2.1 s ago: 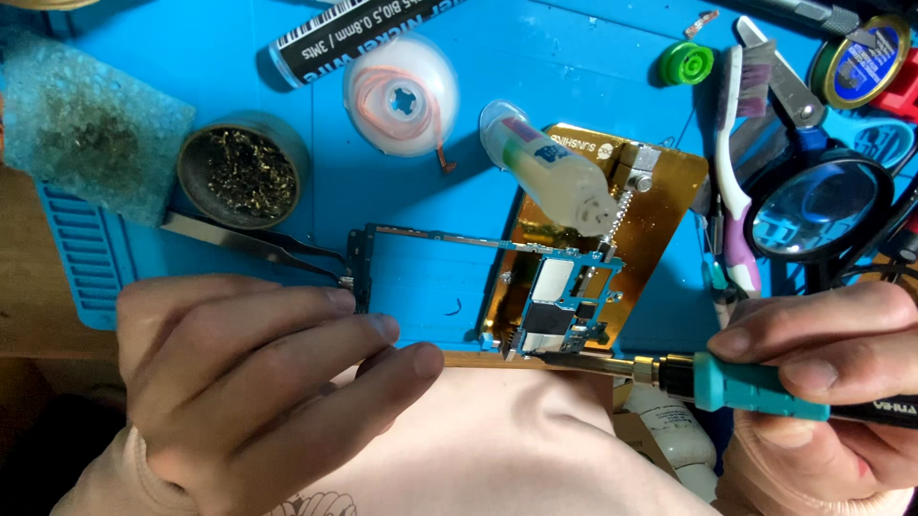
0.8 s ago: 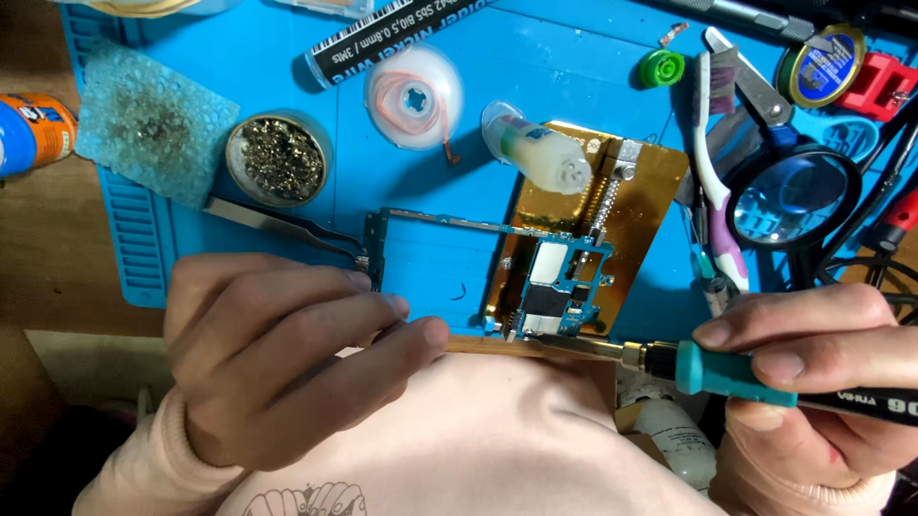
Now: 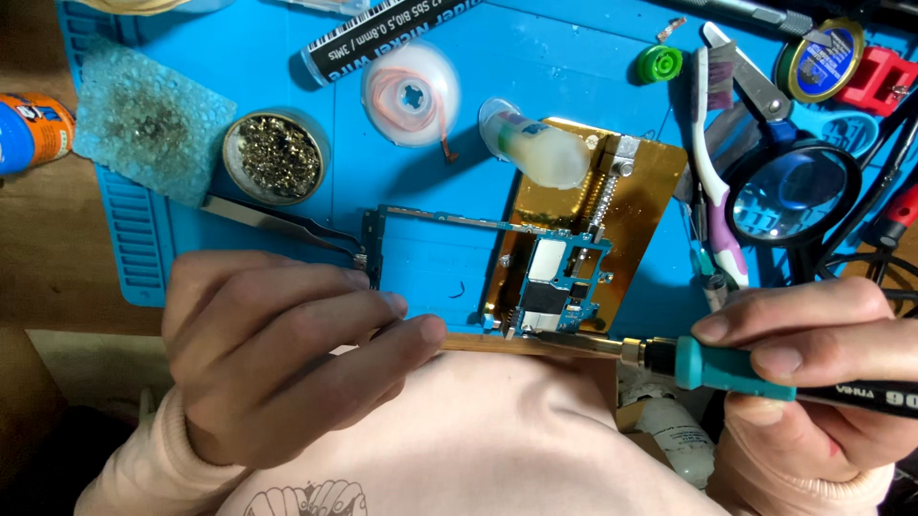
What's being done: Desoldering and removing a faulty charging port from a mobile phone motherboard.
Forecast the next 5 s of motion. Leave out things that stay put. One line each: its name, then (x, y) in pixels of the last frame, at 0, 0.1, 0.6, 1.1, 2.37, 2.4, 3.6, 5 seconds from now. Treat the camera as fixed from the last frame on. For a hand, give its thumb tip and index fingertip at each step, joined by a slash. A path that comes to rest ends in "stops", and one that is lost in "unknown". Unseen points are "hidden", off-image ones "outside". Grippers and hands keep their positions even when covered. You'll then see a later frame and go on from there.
soldering iron with teal grip: (730, 370) (731, 361) (732, 354) (731, 361) (634, 469) (634, 470) (625, 472) (680, 476)
left hand: (437, 322)/(435, 331) (435, 321)/(435, 330) (433, 327)/(436, 328) (425, 328)/(436, 327) (415, 325)/(424, 318) (414, 326)/(425, 318) (411, 329)/(425, 320) (411, 341)/(431, 327)
right hand: (750, 394)/(778, 361) (753, 387)/(778, 349) (754, 373)/(782, 339) (752, 382)/(785, 349) (619, 487)/(673, 461) (618, 489)/(677, 465) (607, 500)/(656, 466) (665, 501)/(750, 495)

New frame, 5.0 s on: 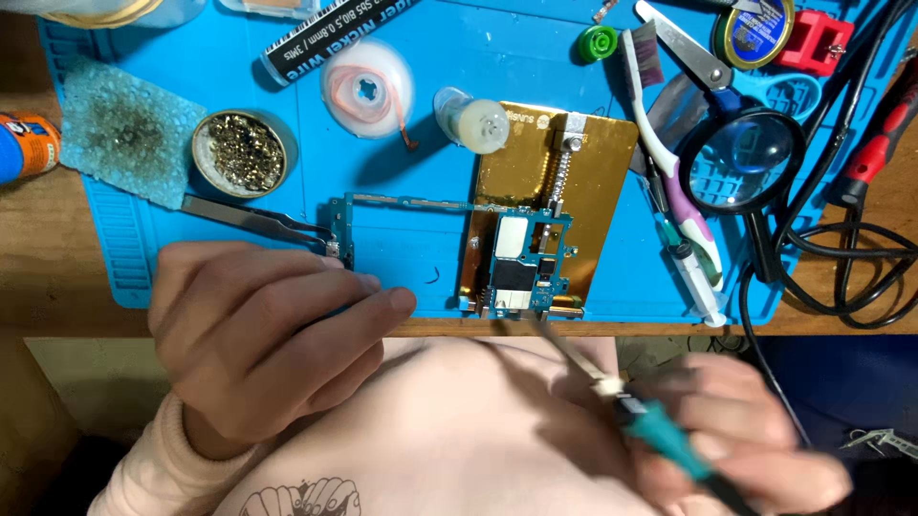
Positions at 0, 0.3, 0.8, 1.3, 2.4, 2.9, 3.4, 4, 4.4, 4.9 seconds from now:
soldering iron with teal grip: (667, 437) (783, 370) (735, 297) (716, 293) (718, 311) (718, 332) (718, 326) (706, 298) (684, 251) (751, 250)
left hand: (391, 312)/(411, 300) (404, 307)/(416, 300) (410, 297)/(411, 298) (408, 307)/(409, 298) (403, 308)/(411, 298) (409, 300)/(411, 297) (399, 305)/(416, 293) (411, 297)/(415, 294) (406, 305)/(414, 296) (392, 333)/(416, 297)
right hand: (655, 463)/(734, 449) (812, 402)/(829, 346) (761, 315)/(791, 264) (741, 310)/(776, 260) (742, 334)/(778, 282) (737, 357)/(779, 305) (736, 344)/(777, 295) (729, 315)/(764, 268) (715, 256)/(737, 197) (783, 264)/(800, 189)

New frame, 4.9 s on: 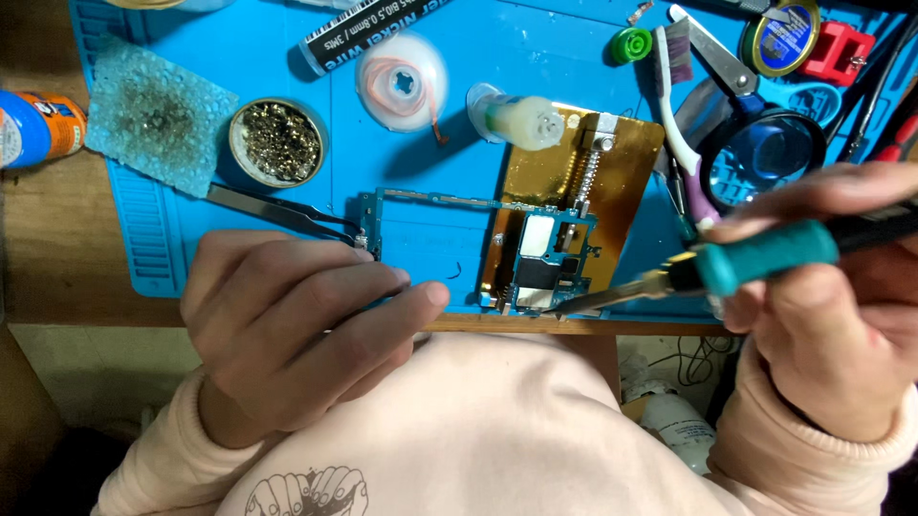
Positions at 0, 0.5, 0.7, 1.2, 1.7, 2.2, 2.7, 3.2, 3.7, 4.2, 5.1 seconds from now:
soldering iron with teal grip: (767, 255) (727, 297) (725, 295) (723, 304) (722, 327) (715, 364) (716, 367) (713, 380) (875, 408) (765, 379) (738, 366)
left hand: (421, 329)/(442, 295) (435, 303)/(444, 289) (436, 298)/(445, 287) (437, 298)/(443, 289) (438, 304)/(440, 291) (437, 300)/(440, 291) (434, 302)/(439, 290) (434, 297)/(441, 290) (430, 295)/(440, 288) (437, 304)/(438, 299) (428, 367)/(436, 353)
right hand: (800, 269)/(815, 198) (755, 314)/(794, 262) (753, 310)/(793, 261) (750, 323)/(788, 275) (750, 347)/(791, 305) (728, 386)/(796, 369) (731, 388)/(801, 370) (771, 414)/(767, 385) (847, 375)/(881, 353) (796, 404)/(784, 336) (761, 410)/(776, 360)

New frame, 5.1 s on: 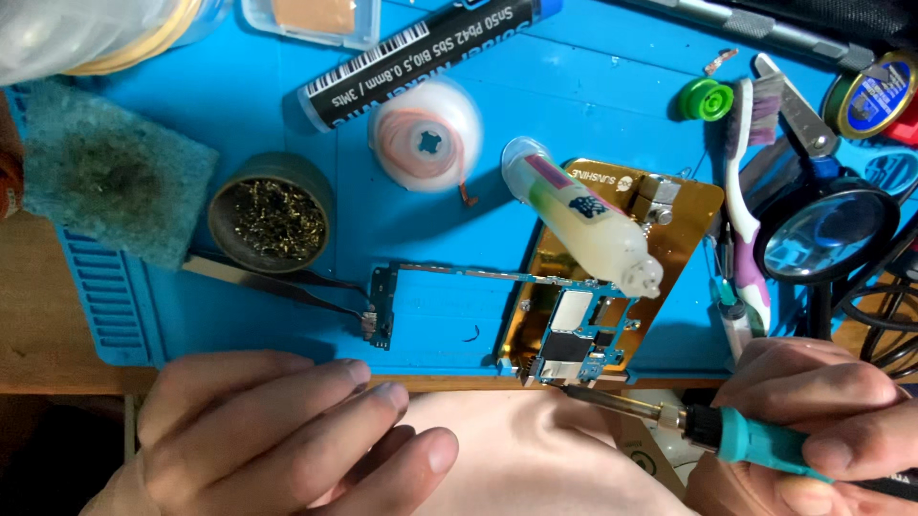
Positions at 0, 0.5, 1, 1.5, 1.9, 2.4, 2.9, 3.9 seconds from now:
soldering iron with teal grip: (772, 444) (767, 450) outside (886, 458) (874, 410) outside outside (869, 437)
small syringe with green needle hub: (736, 324) (736, 324) (736, 324) (795, 374) (774, 366) (859, 497) outside (702, 404)
left hand: (431, 448)/(442, 443) (434, 430)/(444, 447) (416, 450)/(436, 447) outside/(407, 513) outside/(443, 491) outside outside outside
right hand: (795, 497)/(818, 448) (831, 496)/(823, 457) outside/(887, 458) (768, 405)/(860, 507) (756, 375)/(852, 455) (844, 503)/outside outside (731, 441)/(830, 413)

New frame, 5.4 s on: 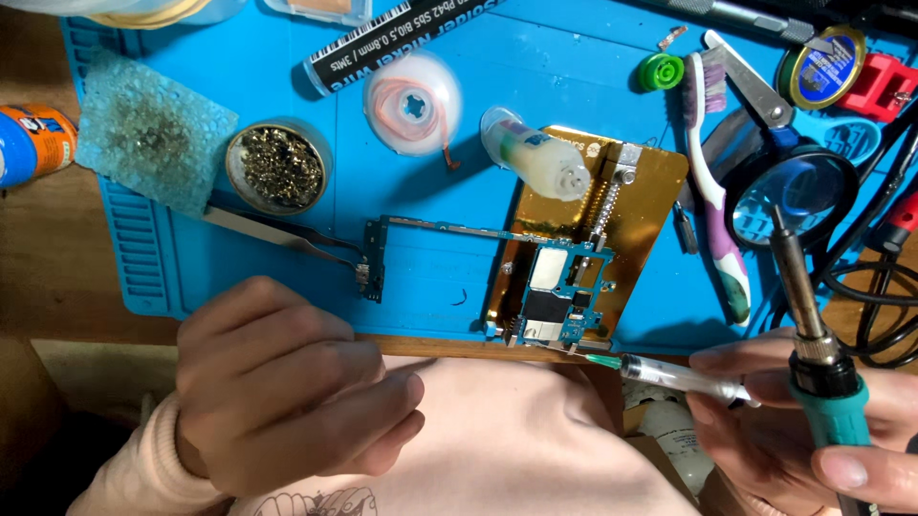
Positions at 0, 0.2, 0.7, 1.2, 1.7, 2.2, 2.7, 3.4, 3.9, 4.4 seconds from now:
soldering iron with teal grip: (836, 423) (835, 419) (820, 410) (804, 409) (798, 407) outside (853, 413) (771, 460) outside (855, 414)
small syringe with green needle hub: (674, 377) (673, 376) (666, 373) (658, 372) (656, 372) (761, 358) (726, 293) (676, 278) stops
left hand: (426, 415)/(414, 381) (424, 414)/(412, 383) (423, 416)/(415, 384) (417, 424)/(409, 388) (415, 427)/(408, 390) (426, 437)/(419, 401) (430, 457)/(423, 412) (389, 495)/(386, 448) (180, 392)/(185, 346) outside
right hand: (803, 443)/(709, 373) (794, 440)/(708, 373) (792, 435)/(696, 368) (693, 409)/(795, 426) (697, 418)/(766, 406) (799, 388)/outside (717, 354)/(836, 454) (679, 450)/(739, 481) outside (881, 494)/(889, 403)

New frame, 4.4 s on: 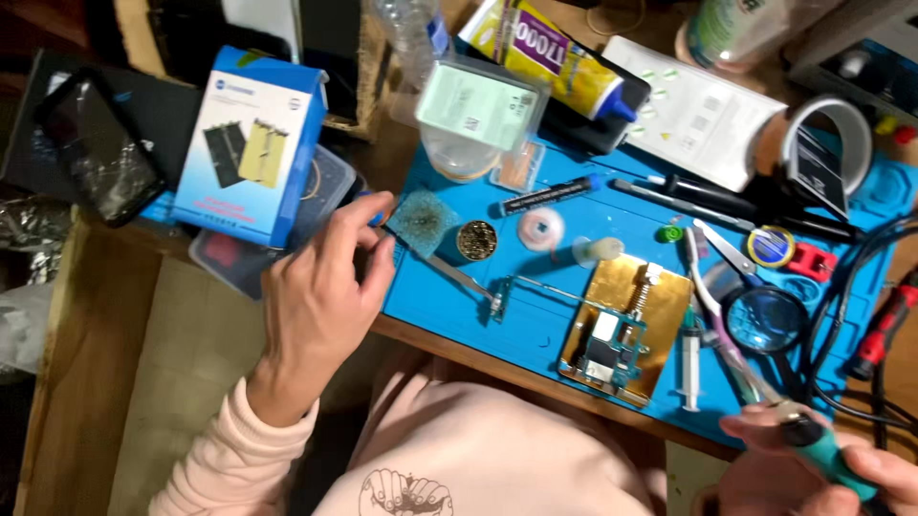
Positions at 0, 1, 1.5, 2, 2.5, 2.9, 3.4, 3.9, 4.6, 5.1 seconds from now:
soldering iron with teal grip: (825, 456) (903, 479) (884, 486) (871, 483) (863, 463) (808, 438) (769, 419) (772, 413) (811, 423) (744, 405)
solder wire tube with blue cap: (551, 193) (551, 193) (551, 193) (563, 199) (482, 278) (537, 340) stops
left hand: (379, 232)/(383, 200) (416, 155)/(423, 133) (565, 184)/(566, 195) (544, 183)/(546, 204) (484, 299)/(486, 260) (552, 338)/(584, 320) (551, 332)/(583, 328) (561, 340)/(575, 328) (560, 332)/(580, 327) (561, 329)/(577, 327)
right hand: (848, 509)/(853, 457) (916, 512)/outside (888, 512)/(881, 472) outside/(830, 479) (877, 492)/(853, 451) (834, 455)/(805, 427) (782, 427)/(772, 410) (777, 418)/(784, 409) (842, 445)/(814, 423) (762, 412)/(759, 414)

